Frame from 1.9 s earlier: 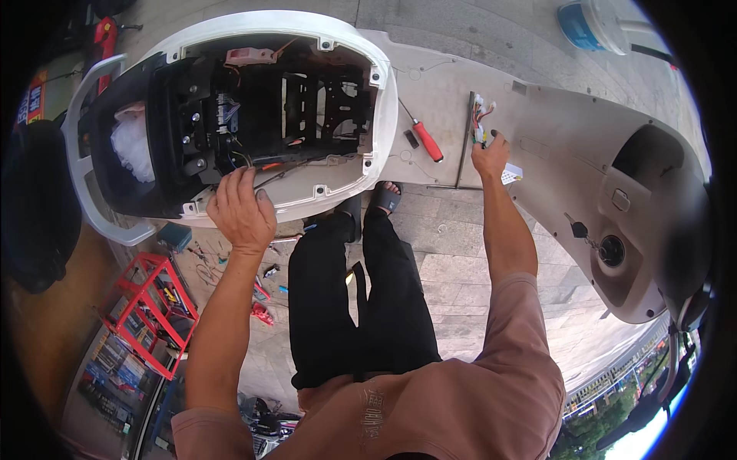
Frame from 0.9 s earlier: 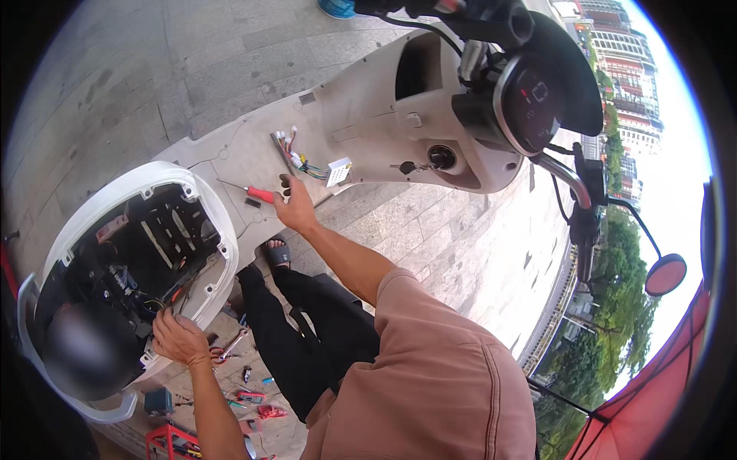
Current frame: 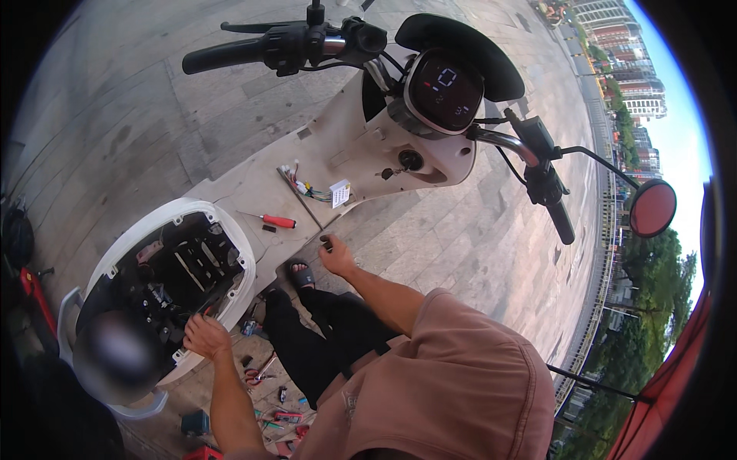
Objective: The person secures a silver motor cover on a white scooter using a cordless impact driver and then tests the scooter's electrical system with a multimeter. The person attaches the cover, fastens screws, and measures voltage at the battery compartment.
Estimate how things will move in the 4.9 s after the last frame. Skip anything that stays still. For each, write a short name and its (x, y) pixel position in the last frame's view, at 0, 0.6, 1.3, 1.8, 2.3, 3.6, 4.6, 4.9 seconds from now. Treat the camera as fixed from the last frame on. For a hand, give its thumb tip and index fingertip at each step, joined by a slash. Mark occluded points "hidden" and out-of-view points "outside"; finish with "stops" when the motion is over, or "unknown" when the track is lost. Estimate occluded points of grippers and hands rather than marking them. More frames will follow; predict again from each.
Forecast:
left hand: (205, 318)/(197, 314) (209, 315)/(202, 313) (138, 350)/(128, 351) stops
right hand: (320, 247)/(323, 239) (330, 245)/(331, 237) (284, 240)/(283, 231) (177, 300)/(179, 296) (174, 305)/(177, 301) (175, 310)/(177, 304) (181, 304)/(182, 303) (178, 301)/(180, 304)

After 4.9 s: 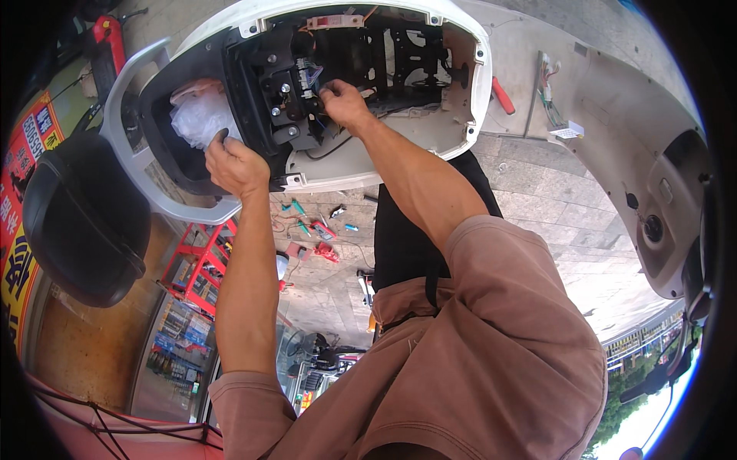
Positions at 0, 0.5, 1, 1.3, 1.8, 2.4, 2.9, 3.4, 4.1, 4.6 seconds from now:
red-handled screwdriver: (502, 94) (502, 94) (497, 90) (504, 85) (423, 114) (381, 89) stops
right hand: (320, 91)/(319, 93) (337, 87)/(338, 86) (500, 104)/(511, 90) (508, 104)/(515, 97) (448, 119)/(455, 89) (398, 80)/(416, 74) stops

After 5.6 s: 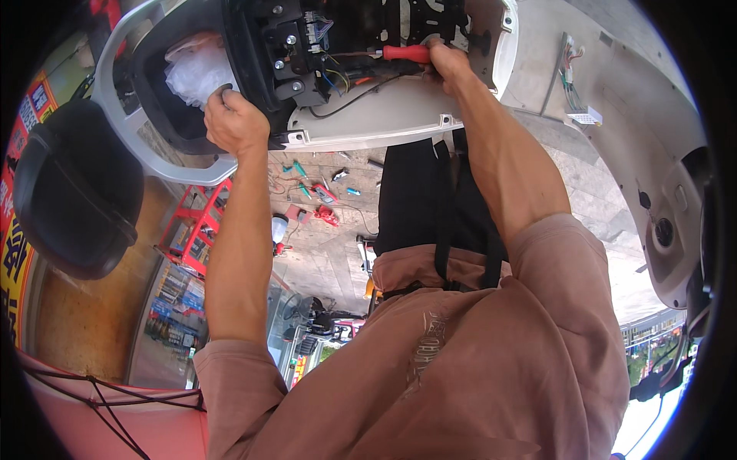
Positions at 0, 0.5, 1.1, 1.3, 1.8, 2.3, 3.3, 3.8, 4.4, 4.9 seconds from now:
right hand: (425, 42)/(425, 51) (420, 29)/(436, 33) (417, 35)/(429, 42) (421, 33)/(433, 45) stops

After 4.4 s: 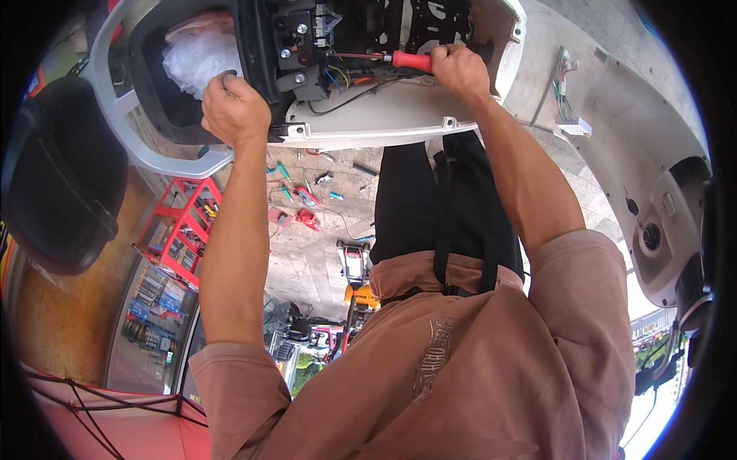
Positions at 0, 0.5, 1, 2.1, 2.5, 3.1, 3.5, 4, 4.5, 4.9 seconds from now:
red-handled screwdriver: (404, 60) (399, 57) (398, 55) (414, 52) (530, 94) (546, 78) (542, 86) stops
left hand: (229, 77)/(229, 76) (229, 77)/(229, 76) (229, 78)/(230, 76) (229, 78)/(226, 75) (225, 78)/(220, 76) (232, 78)/(223, 78) (249, 78)/(214, 81) (377, 160)/(396, 144) (405, 276)/(413, 276) (351, 247)/(358, 244)
right hand: (437, 51)/(441, 51) (433, 46)/(437, 50) (421, 40)/(430, 49) (425, 41)/(444, 55) (538, 100)/(531, 104) (533, 88)/(546, 91) (522, 150)/(520, 147) (362, 265)/(315, 197) (538, 143)/(542, 138) (478, 164)/(483, 161)

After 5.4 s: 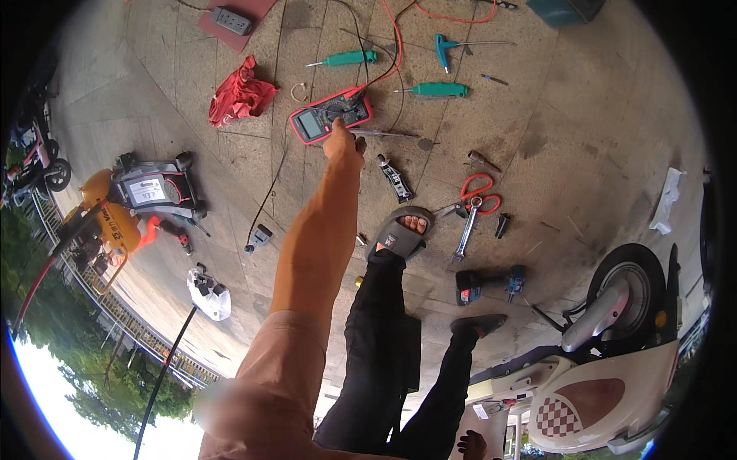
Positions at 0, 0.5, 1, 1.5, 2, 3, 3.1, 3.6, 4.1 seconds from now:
red digital multimeter: (330, 115) (330, 115) (330, 115) (330, 115) (329, 114) (263, 319) (209, 369) hidden hidden
red and black test probes with leads: hidden hidden outside outside outside outside outside (385, 182) (408, 276)
black and silver tube: (395, 178) (395, 178) (404, 126) outside hidden hidden hidden hidden hidden
black power cord: (280, 167) (286, 140) (282, 133) (298, 154) (236, 139) (272, 122) stops
left hand: (338, 118)/(344, 132) (330, 111)/(334, 115) (261, 138)/(270, 137) (278, 153)/(286, 151) (218, 151)/(223, 145) (255, 259)/(268, 243) (241, 419)/(268, 338) unknown
right hand: (469, 435)/(466, 430) (409, 212)/(422, 196) (408, 113)/(413, 117) outside (359, 138)/(335, 110) (332, 372)/(317, 282) (283, 435)/(273, 362) outside (435, 436)/(438, 430)

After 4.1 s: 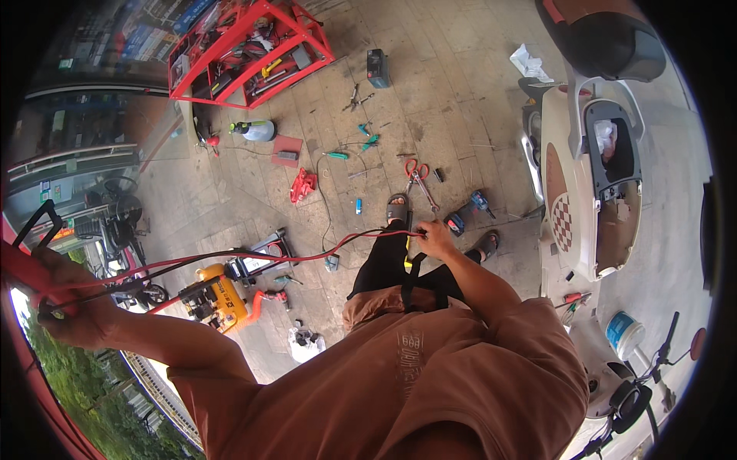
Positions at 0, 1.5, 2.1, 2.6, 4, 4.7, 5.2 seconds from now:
red digital multimeter: (35, 282) (642, 301) (627, 315) (611, 278) (584, 225) (578, 210) (571, 199)
red and black test probes with leads: (415, 235) (586, 300) (541, 305) (544, 295) (503, 282) (536, 224) (522, 195)
left hand: (53, 322)/(29, 265) (619, 336)/(635, 306) (607, 345)/(620, 322) (597, 309)/(606, 287) (584, 264)/(587, 242) (578, 249)/(581, 226) (576, 240)/(575, 213)
right hand: (417, 237)/(417, 233) (635, 362)/(650, 364) (612, 331)/(617, 316) (611, 291)/(610, 290) (586, 278)/(590, 279) (632, 260)/(624, 253) (598, 227)/(595, 223)

